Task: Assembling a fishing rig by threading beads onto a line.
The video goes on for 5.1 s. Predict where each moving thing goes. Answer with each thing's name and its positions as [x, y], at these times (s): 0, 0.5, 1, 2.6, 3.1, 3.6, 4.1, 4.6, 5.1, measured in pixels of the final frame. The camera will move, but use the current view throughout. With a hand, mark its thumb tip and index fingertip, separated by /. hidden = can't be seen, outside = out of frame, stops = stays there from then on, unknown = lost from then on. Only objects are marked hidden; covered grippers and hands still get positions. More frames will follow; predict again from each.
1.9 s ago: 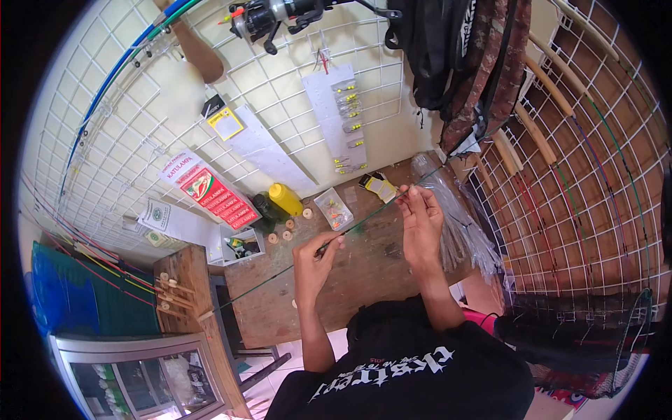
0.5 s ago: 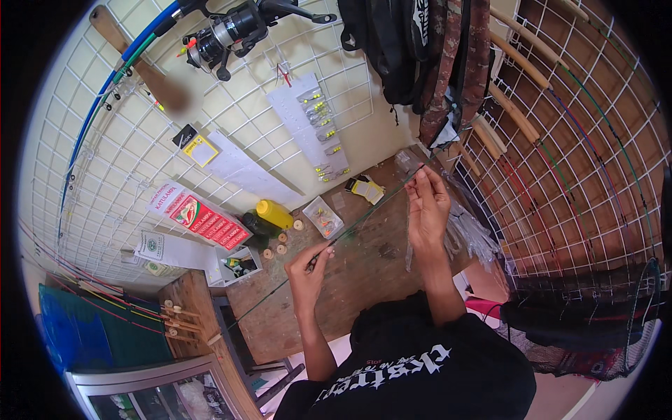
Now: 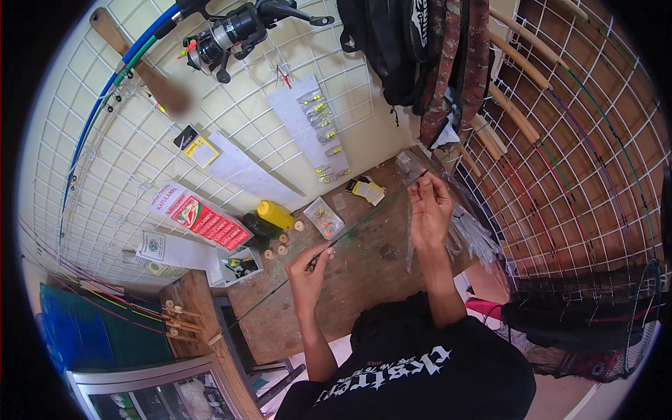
thin clear fishing line: hidden hidden [337, 252] hidden hidden [331, 252] [335, 252] [365, 243] [363, 232]
right hand: [424, 181]/[424, 173] [397, 197]/[397, 186] [345, 256]/[343, 250] [418, 181]/[415, 179] [444, 176]/[446, 168] [341, 257]/[333, 240] [345, 252]/[344, 249] [402, 245]/[399, 241] [403, 228]/[398, 221]

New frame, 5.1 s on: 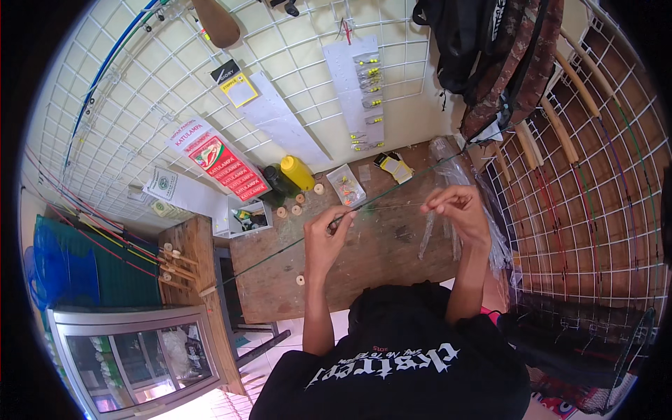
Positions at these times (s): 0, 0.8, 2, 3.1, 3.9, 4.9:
green fishing rod with wooden handle: [349, 211] [350, 202] [348, 203] [344, 200] stops
left hand: [350, 215]/[349, 211] [353, 205]/[350, 201] [352, 206]/[348, 201] [349, 202]/[347, 199] [343, 200]/[342, 198] [345, 203]/[341, 202]
right hand: [436, 212]/[433, 203] [380, 209]/[372, 196] [428, 204]/[425, 197] [440, 154]/[440, 150] [432, 153]/[431, 148] [445, 154]/[443, 149]

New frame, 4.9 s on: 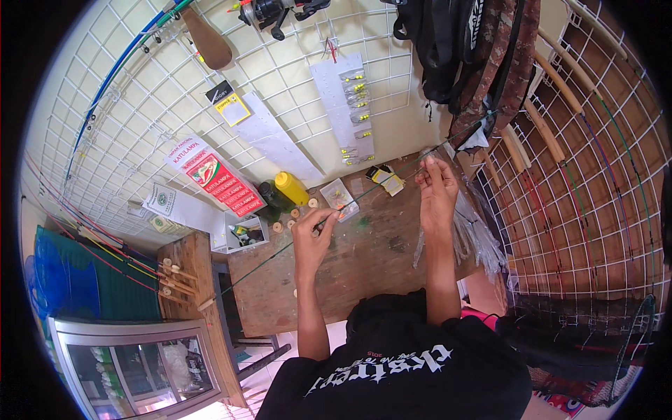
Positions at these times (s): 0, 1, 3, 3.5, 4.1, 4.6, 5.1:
right hand: [431, 163]/[429, 159] [437, 161]/[438, 154] [503, 129]/[502, 126] stops

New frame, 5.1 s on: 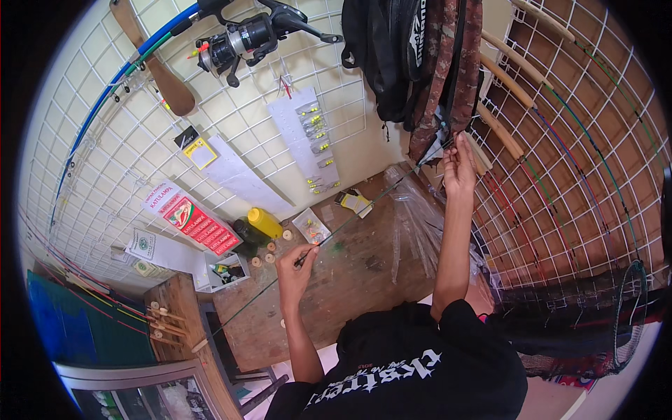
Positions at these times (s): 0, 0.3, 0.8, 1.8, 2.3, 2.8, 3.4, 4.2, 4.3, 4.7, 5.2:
green fishing rod with wooden handle: [317, 247] [317, 246] [319, 248] [325, 253] [314, 262] [286, 274] [280, 280] [283, 276] [282, 273] [282, 268] [280, 268]
small wooden line spool: [282, 323] [282, 323] [282, 323] [282, 323] [282, 323] [282, 323] [282, 323] [261, 349] [260, 362] [261, 352] [274, 318]
left hand: [314, 250]/[313, 249] [315, 251]/[313, 249] [317, 251]/[315, 249] [329, 254]/[326, 247] [320, 263]/[316, 256] [294, 275]/[289, 265] [259, 337]/[245, 335] [264, 350]/[260, 345] [265, 363]/[261, 359] [272, 350]/[270, 346] [299, 313]/[293, 302]
right hand: [460, 139]/[460, 134] [463, 138]/[462, 132] [471, 139]/[472, 134] [437, 170]/[440, 164] [441, 182]/[442, 178] [432, 139]/[428, 135] [430, 120]/[433, 113] [425, 106]/[429, 103] [416, 97]/[421, 94] [393, 83]/[399, 80] [404, 71]/[404, 71]

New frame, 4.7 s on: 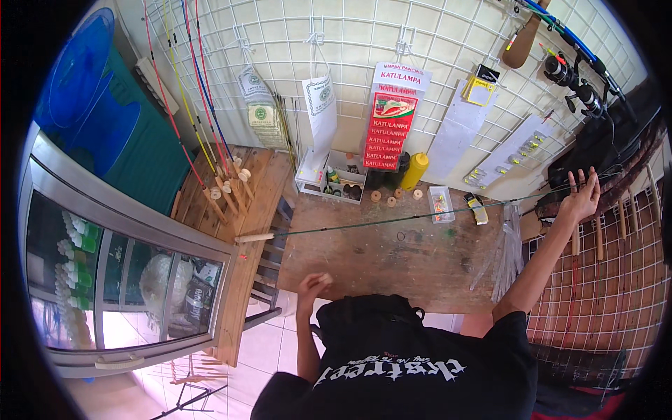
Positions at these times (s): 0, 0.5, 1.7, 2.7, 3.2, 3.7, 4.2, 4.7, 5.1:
green fishing rod with wooden handle: [412, 217] [406, 216] [422, 215] [469, 141] [471, 126] [450, 184] [412, 232] [402, 242] [402, 247]
small wooden line spool: [326, 279] [375, 256] [368, 244] [368, 244] [368, 244] [368, 244] [368, 244] [338, 202] [361, 232]
left hand: [327, 282]/[324, 276] [377, 263]/[379, 250] [326, 231]/[327, 224] [379, 210]/[382, 202] [366, 200]/[369, 193] [346, 205]/[347, 199] [325, 250]/[321, 244] [337, 215]/[336, 205] [360, 243]/[357, 233]
right hand: [593, 175]/[592, 174] [602, 176]/[600, 175] [625, 193]/[623, 190] [648, 154]/[644, 146] [629, 141]/[626, 133] [602, 167]/[600, 160] [530, 214]/[527, 213] [515, 228]/[512, 229] [512, 242]/[509, 243]

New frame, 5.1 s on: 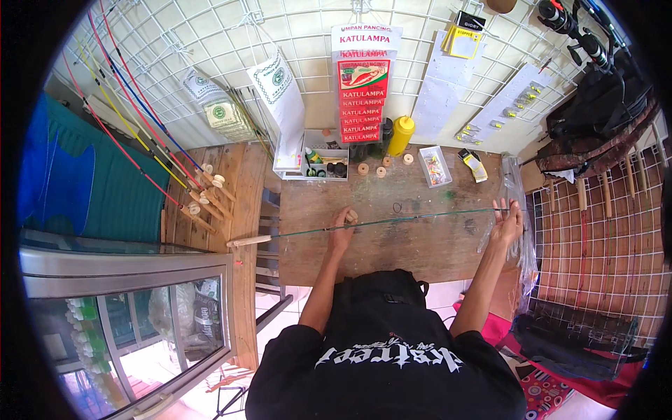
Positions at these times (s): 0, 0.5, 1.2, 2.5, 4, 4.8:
green fishing rod with wooden handle: [399, 219] [386, 224] [367, 229] [365, 227] [364, 228] [368, 234]
red fishing rod with wooden handle: [149, 181] [149, 181] [149, 181] [155, 166] stops
left hand: [355, 222]/[350, 212] [344, 239]/[335, 233] [221, 247]/[232, 248] [189, 196]/[179, 191] [363, 235]/[361, 221] [372, 238]/[372, 233]
right hand: [515, 202]/[512, 202] [488, 214]/[485, 215] [468, 216]/[467, 217] [471, 211]/[469, 211] [432, 217]/[430, 216] [423, 239]/[420, 238]

